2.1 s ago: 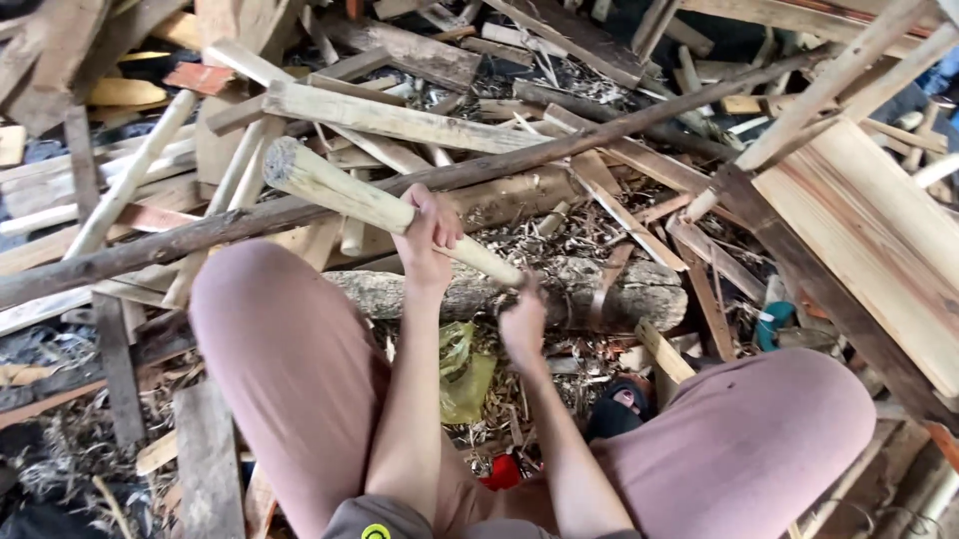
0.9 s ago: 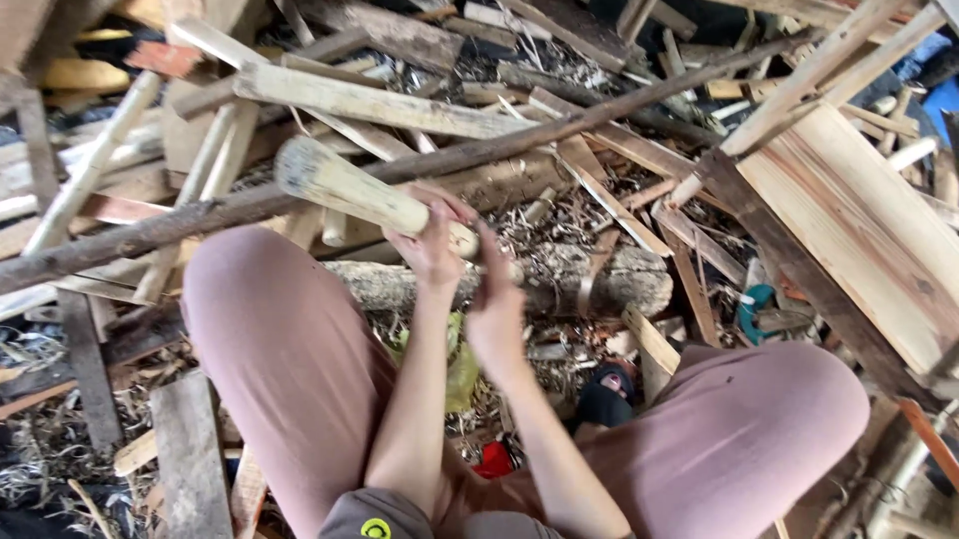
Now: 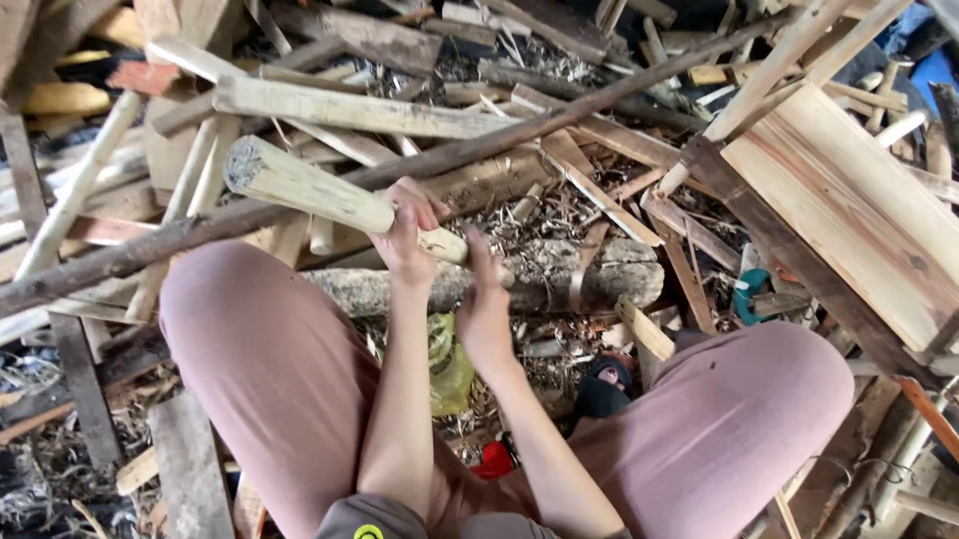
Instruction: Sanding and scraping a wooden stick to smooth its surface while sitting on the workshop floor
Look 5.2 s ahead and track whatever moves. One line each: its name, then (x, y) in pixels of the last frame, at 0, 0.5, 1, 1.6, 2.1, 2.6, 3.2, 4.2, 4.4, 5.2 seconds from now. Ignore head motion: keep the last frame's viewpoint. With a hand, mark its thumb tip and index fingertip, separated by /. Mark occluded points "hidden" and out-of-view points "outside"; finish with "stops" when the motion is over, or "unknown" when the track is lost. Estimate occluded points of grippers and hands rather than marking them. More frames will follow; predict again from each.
pale peeled wooden stick: (364, 213) (368, 216) (357, 203) (318, 218) (349, 219) (353, 190) (398, 170) (358, 169) (372, 201) (331, 213)
dark red sandpaper piece: (478, 249) (488, 251) (524, 274) (581, 276) (612, 291) (566, 332) (526, 376) (523, 369) (520, 388) (556, 322)
left hand: (406, 207)/(428, 230) (409, 206)/(431, 228) (427, 188)/(431, 209) (376, 205)/(393, 238) (390, 211)/(401, 244) (423, 203)/(413, 238) (453, 208)/(448, 228) (403, 187)/(400, 219) (365, 215)/(376, 238) (358, 179)/(362, 198)
right hand: (482, 291)/(478, 228) (493, 293)/(483, 231) (508, 306)/(518, 261) (572, 298)/(577, 253) (569, 298)/(610, 274) (540, 340)/(566, 334) (504, 390)/(510, 386) (504, 383)/(507, 373) (495, 416)/(505, 410) (541, 331)/(550, 307)

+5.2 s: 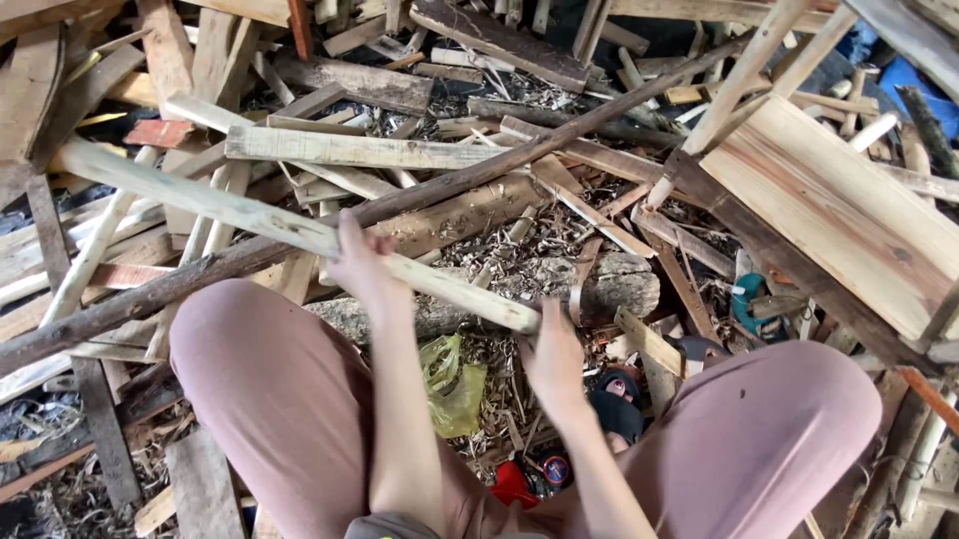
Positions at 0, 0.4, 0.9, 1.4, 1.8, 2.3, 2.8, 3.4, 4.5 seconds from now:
pale peeled wooden stick: (315, 237) (395, 263) (408, 260) (420, 256) (480, 266) (561, 314) (572, 301) (469, 247) (505, 275)
dark red sandpaper piece: (538, 326) (565, 337) (564, 326) (580, 257) (592, 249) (625, 287) (662, 268) (569, 267) (502, 264)
left hand: (337, 203)/(343, 221) (360, 222)/(356, 242) (374, 218)/(370, 240) (378, 220)/(374, 243) (434, 235)/(428, 258) (528, 261)/(539, 277) (659, 385)/(679, 329) (447, 247)/(411, 206) (416, 275)/(390, 212)
right hand: (524, 337)/(531, 313) (569, 311)/(552, 302) (576, 313)/(552, 292) (586, 282)/(600, 262) (608, 278)/(612, 261) (652, 301)/(641, 287) (674, 289)/(667, 268) (597, 272)/(595, 289) (496, 301)/(516, 259)

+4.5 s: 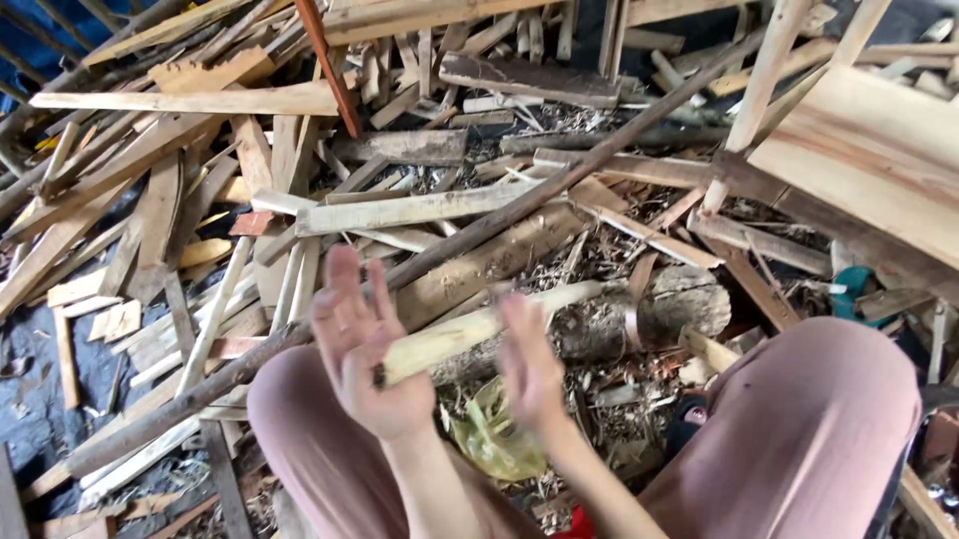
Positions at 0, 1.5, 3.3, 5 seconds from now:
pale peeled wooden stick: (472, 329) (461, 317) (499, 307) (469, 321)
dark red sandpaper piece: (503, 304) (567, 290) (553, 298) (558, 293)
left hand: (386, 340)/(344, 292) (322, 319)/(299, 280) (390, 318)/(367, 272) (305, 327)/(314, 300)
right hand: (507, 340)/(511, 300) (561, 307)/(553, 281) (552, 308)/(567, 294) (547, 311)/(547, 281)

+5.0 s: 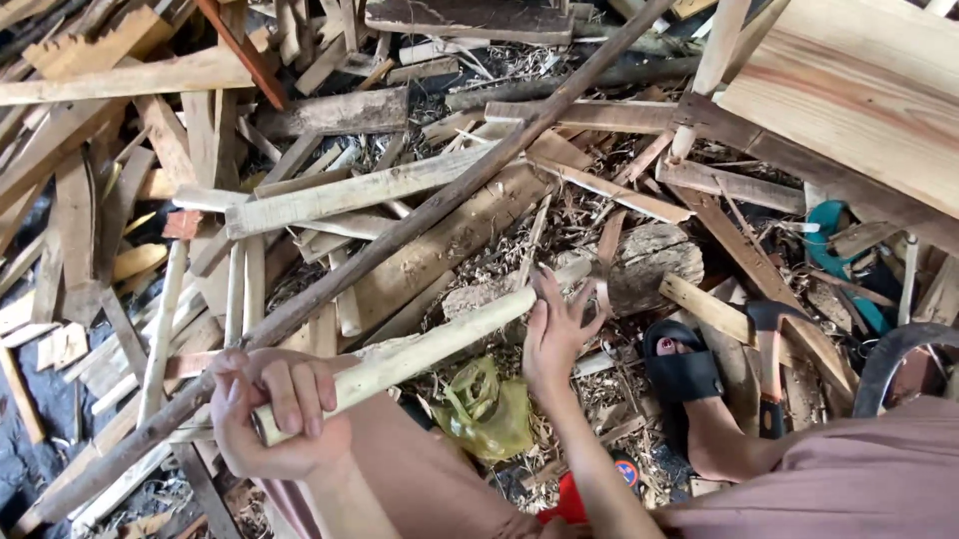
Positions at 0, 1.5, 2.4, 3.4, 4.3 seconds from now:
pale peeled wooden stick: (432, 349) (445, 346) (399, 356) (403, 367) (399, 365)
dark red sandpaper piece: (541, 281) (386, 351) (392, 350) (527, 298) (526, 315)
left hand: (236, 391)/(239, 362) (277, 396)/(242, 384) (194, 399)/(230, 413) (215, 425)/(218, 423) (234, 410)/(216, 418)
right hand: (531, 303)/(528, 270) (421, 391)/(408, 345) (435, 372)/(419, 327) (527, 324)/(513, 305) (530, 329)/(536, 306)

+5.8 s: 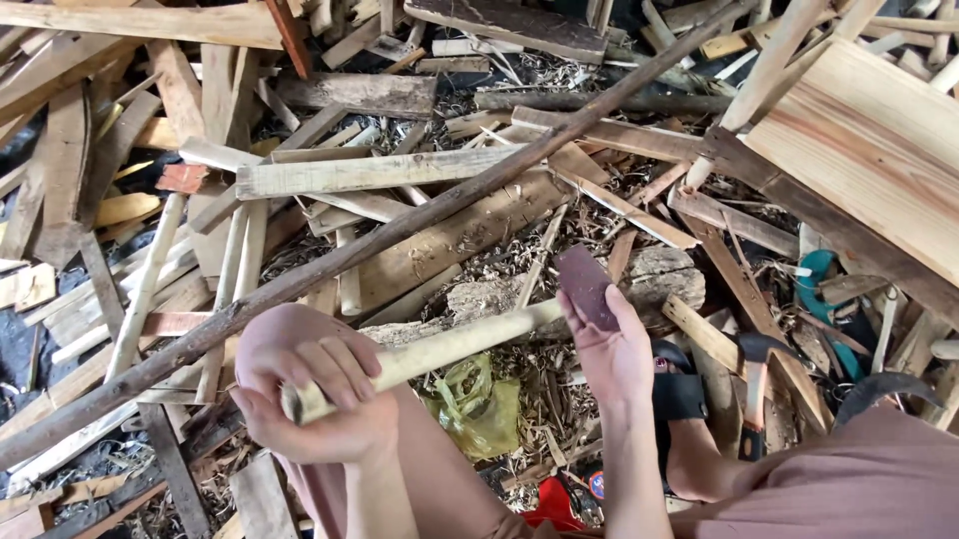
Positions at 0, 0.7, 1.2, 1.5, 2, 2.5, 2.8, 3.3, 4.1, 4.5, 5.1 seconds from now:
pale peeled wooden stick: (447, 347) (441, 336) (440, 338) (437, 342) (434, 340) (441, 344) (434, 345) (431, 342) (435, 354) (425, 343) (431, 337)
dark red sandpaper piece: (587, 287) (508, 287) (513, 286) (464, 312) (428, 324) (494, 300) (423, 340) (418, 335) (424, 344) (519, 282) (518, 288)
left hand: (249, 408)/(310, 384) (289, 419)/(341, 436) (296, 416)/(326, 443) (308, 419)/(332, 451) (289, 384)/(326, 420) (307, 401)/(332, 440) (313, 393)/(337, 433) (309, 385)/(335, 434) (279, 437)/(327, 470) (229, 475)/(328, 448) (333, 407)/(333, 425)
right hand: (610, 291)/(590, 280) (511, 310)/(501, 282) (515, 310)/(497, 283) (480, 339)/(458, 333) (448, 366)/(432, 323) (493, 325)/(479, 294) (443, 376)/(426, 340) (445, 371)/(424, 335) (438, 384)/(422, 345) (517, 293)/(513, 270) (511, 308)/(503, 293)

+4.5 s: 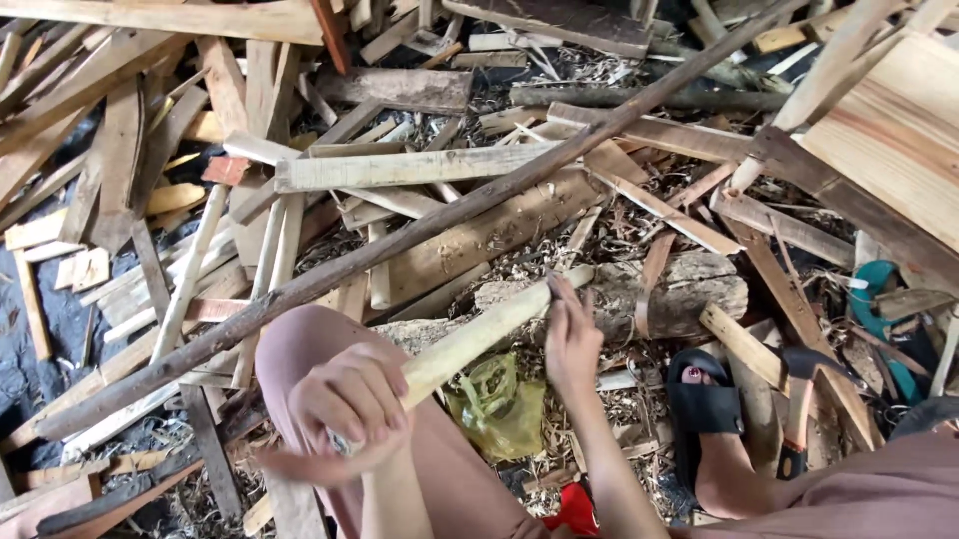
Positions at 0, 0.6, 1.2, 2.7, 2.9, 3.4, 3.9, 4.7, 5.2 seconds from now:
pale peeled wooden stick: (462, 346) (467, 340) (463, 347) (464, 360) (465, 359) (463, 365) (455, 350) (453, 358) (500, 339)
dark red sandpaper piece: (557, 286) (557, 292) (427, 350) (472, 335) (500, 314) (482, 330) (482, 314) (463, 353) (511, 324)
left hand: (267, 465)/(362, 446) (368, 405)/(367, 423) (359, 452)/(353, 465) (331, 409)/(324, 391) (334, 402)/(334, 384) (324, 405)/(325, 377) (320, 390)/(324, 347) (361, 441)/(353, 408) (404, 427)/(396, 389)
right hand: (556, 297)/(552, 273) (549, 313)/(540, 297) (461, 391)/(439, 348) (487, 377)/(462, 331) (505, 346)/(484, 306) (490, 362)/(477, 323) (468, 351)/(464, 306) (456, 348)/(453, 325) (500, 329)/(507, 302)

